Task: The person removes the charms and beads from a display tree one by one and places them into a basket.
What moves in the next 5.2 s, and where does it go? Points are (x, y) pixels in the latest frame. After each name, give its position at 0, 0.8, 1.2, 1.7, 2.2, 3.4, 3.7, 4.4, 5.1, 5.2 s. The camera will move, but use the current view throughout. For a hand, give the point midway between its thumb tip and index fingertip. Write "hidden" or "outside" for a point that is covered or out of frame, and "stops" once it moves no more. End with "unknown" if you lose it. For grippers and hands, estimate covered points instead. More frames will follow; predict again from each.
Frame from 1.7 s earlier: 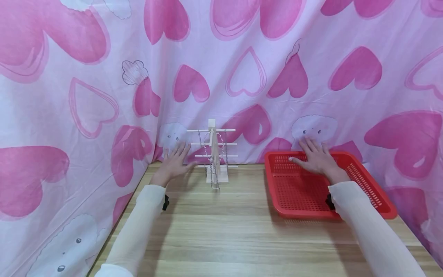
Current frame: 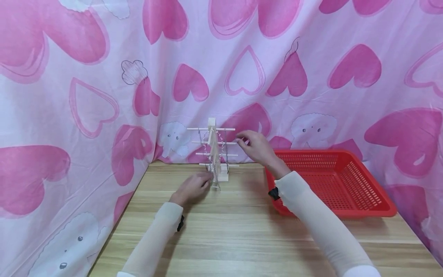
thin silver chain necklace with charm: (226, 152) (226, 152) (226, 151) (226, 152) (226, 151) (233, 148) (236, 148) (242, 144) (247, 141) (248, 140)
right hand: (236, 140) (227, 136) (224, 135) (224, 133) (225, 133) (232, 125) (235, 124) (243, 119) (249, 115) (250, 114)

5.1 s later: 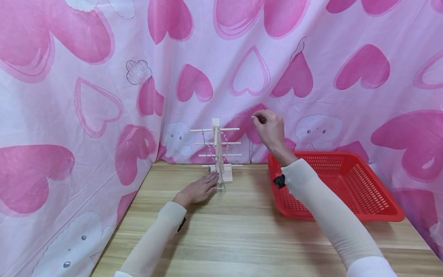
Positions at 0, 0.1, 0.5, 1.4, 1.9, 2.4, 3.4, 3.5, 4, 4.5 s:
thin silver chain necklace with charm: (251, 142) (252, 141) (257, 138) (279, 130) (288, 130) (299, 131) (316, 134) (318, 134) (326, 139) (333, 143)
right hand: (254, 115) (255, 114) (260, 112) (285, 102) (296, 101) (310, 101) (331, 103) (333, 103) (342, 107) (349, 113)

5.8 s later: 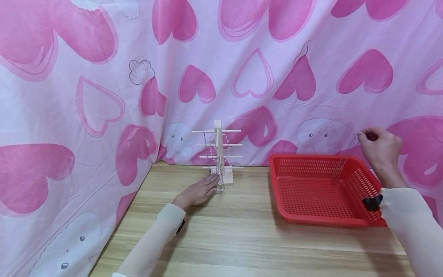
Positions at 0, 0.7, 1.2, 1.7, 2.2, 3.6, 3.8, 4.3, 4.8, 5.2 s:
thin silver chain necklace with charm: (345, 156) (343, 165) (341, 169) (339, 173) (338, 176) (336, 179) stops
right hand: (366, 132) (361, 142) (358, 146) (356, 154) (355, 161) (346, 171) (344, 174) (340, 175) (340, 174) (337, 169)

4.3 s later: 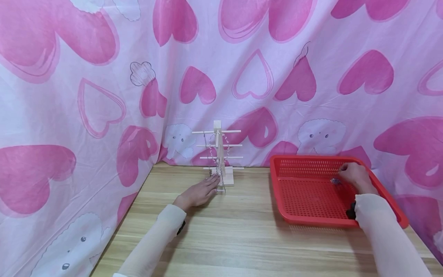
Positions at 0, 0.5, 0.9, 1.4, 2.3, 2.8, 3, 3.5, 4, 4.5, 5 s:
right hand: (341, 176) (341, 175) (338, 170) (320, 160) (280, 151) (257, 152) (246, 153) (228, 156) (219, 159) stops

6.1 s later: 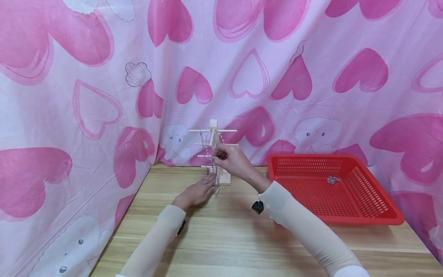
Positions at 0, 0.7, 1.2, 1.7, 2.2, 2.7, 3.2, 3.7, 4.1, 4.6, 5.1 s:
silver chain necklace with bar pendant: (216, 176) (217, 175) (223, 170) (231, 165) (241, 159) (249, 154) (257, 150) (266, 146) (276, 145) (288, 144) (297, 146)
right hand: (214, 159) (215, 157) (221, 153) (232, 148) (243, 140) (252, 133) (260, 129) (272, 125) (283, 123) (297, 123) (306, 125)

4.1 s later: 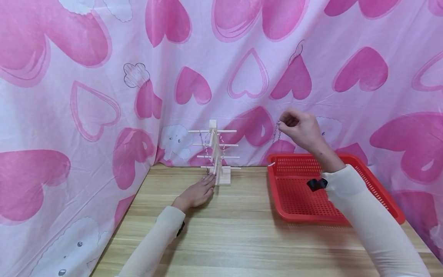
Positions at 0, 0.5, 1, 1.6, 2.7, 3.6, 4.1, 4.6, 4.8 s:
silver chain necklace with bar pendant: (276, 145) (288, 144) (296, 146) (305, 152) (310, 163) (308, 176) (307, 178) stops
right hand: (283, 123) (296, 123) (306, 125) (315, 134) (318, 149) (315, 164) (314, 168) stops

